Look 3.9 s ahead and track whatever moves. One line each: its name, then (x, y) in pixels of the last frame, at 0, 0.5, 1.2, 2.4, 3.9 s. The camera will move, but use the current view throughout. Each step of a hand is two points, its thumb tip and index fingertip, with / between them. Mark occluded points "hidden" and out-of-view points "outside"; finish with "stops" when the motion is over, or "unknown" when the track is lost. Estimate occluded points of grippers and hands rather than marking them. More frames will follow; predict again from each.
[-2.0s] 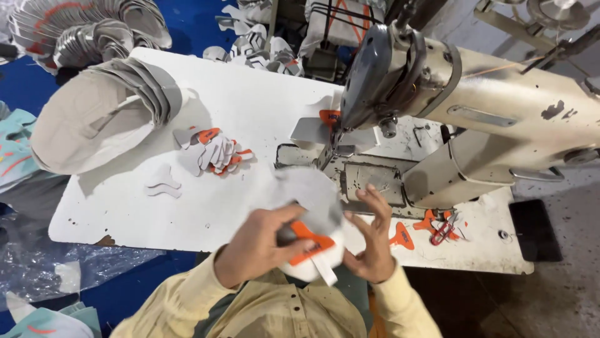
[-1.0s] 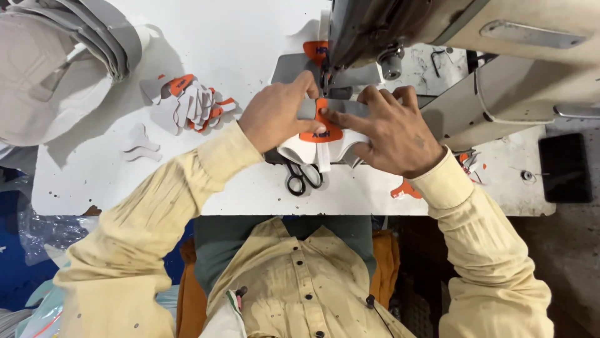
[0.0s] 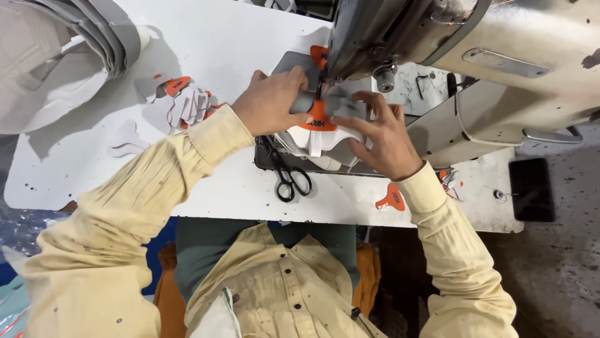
white and grey shoe upper with orange heel patch: (321, 122) (321, 117) (329, 100) (299, 98) (313, 122)
left hand: (308, 120)/(299, 88) (306, 113)/(304, 81) (304, 73)/(335, 54) (294, 94)/(293, 59) (311, 127)/(284, 115)
right hand: (354, 143)/(335, 121) (353, 134)/(337, 115) (322, 141)/(321, 107) (348, 121)/(326, 99) (346, 86)/(344, 75)

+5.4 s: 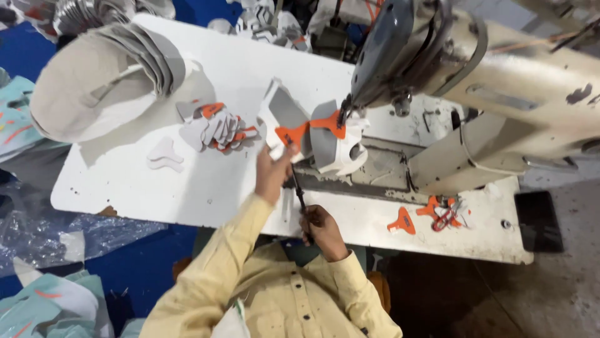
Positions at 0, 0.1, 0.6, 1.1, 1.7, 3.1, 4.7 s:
white and grey shoe upper with orange heel patch: (336, 139) (336, 139) (336, 139) (336, 139) (345, 126) (335, 123) (335, 156)
white and grey shoe upper with orange heel patch: (284, 120) (284, 99) (284, 116) (277, 95) hidden hidden hidden
black scissors: (302, 202) (304, 202) (309, 168) (311, 183) stops
left hand: (296, 148)/(289, 138) (282, 123)/(271, 112) (280, 140)/(273, 130) (270, 122)/(265, 105) (318, 117)/(322, 123) (311, 115)/(313, 113) (273, 187)/(267, 176)
right hand: (302, 222)/(300, 213) (300, 217)/(302, 218) (297, 181)/(306, 180) (306, 195)/(313, 187) (353, 160)/(365, 138) (355, 145)/(352, 122) (575, 167)/(576, 155)

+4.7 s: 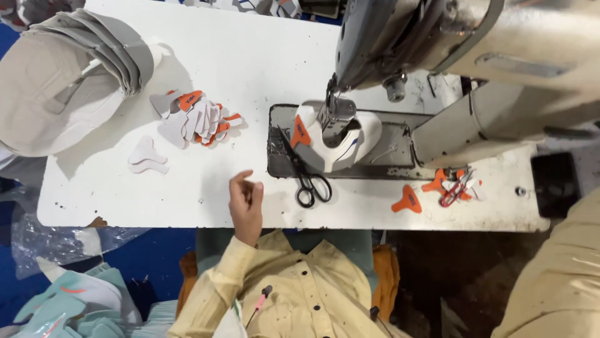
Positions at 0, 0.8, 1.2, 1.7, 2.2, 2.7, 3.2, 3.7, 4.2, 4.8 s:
small metal bobbin cover: hidden hidden (367, 97) (367, 100) (368, 103) (378, 123) (385, 137) (392, 149) (380, 152) (380, 152)
left hand: (262, 185)/(254, 174) (274, 202)/(271, 198) (278, 205)/(277, 203) (280, 205)/(277, 204) (281, 206)/(279, 205) (281, 205)/(278, 204) (281, 204)/(278, 204) (281, 204)/(279, 202) (278, 201)/(276, 199) (266, 198)/(264, 197)
right hand: (598, 133)/(599, 118) (341, 101)/(338, 104) (364, 107)/(366, 98) (351, 106)/(359, 104) (383, 96)/(370, 106) (355, 101)/(350, 102) (332, 111)/(336, 91) (388, 155)/(396, 148) (501, 144)/(495, 138) (493, 117)/(484, 118)

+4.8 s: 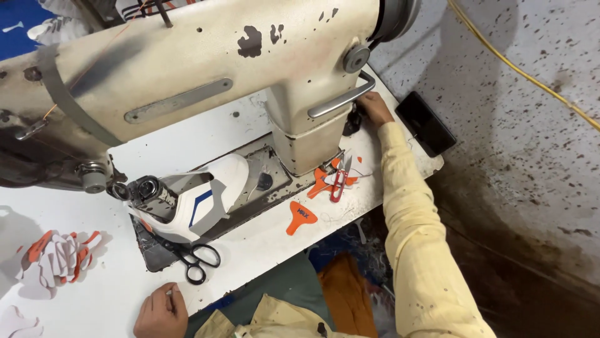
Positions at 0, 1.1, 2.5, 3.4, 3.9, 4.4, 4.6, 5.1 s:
left hand: (173, 287)/(172, 287) (172, 285)/(169, 285) (208, 284)/(206, 276) (235, 337)/(233, 335) (224, 325)/(219, 334) unknown
right hand: (355, 95)/(350, 99) (369, 90)/(359, 99) (395, 104)/(380, 115) (370, 102)/(363, 112) (369, 101)/(372, 98) (362, 94)/(361, 80) (344, 112)/(338, 98) (372, 103)/(370, 91)

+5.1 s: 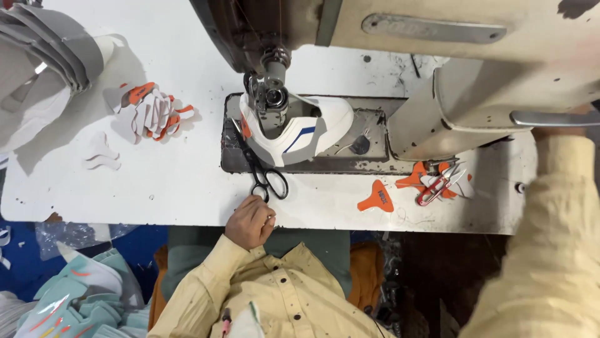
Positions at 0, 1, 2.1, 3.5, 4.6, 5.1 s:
right hand: (529, 102)/(538, 87) (526, 114)/(525, 106) (528, 93)/(533, 84) (532, 105)/(531, 95) unknown

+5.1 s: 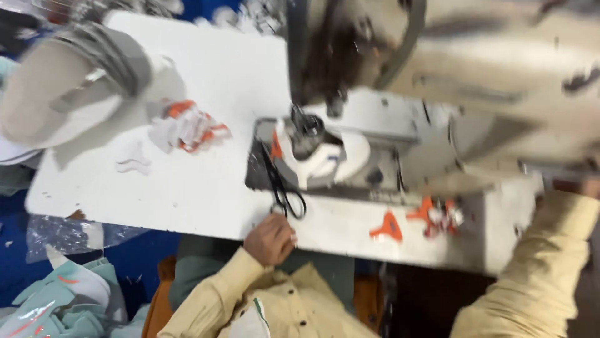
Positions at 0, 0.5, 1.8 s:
red thread snips: (439, 219) (439, 219) (534, 183)
left hand: (295, 239)/(289, 236) (280, 262)/(290, 262) (353, 318)/(341, 326)

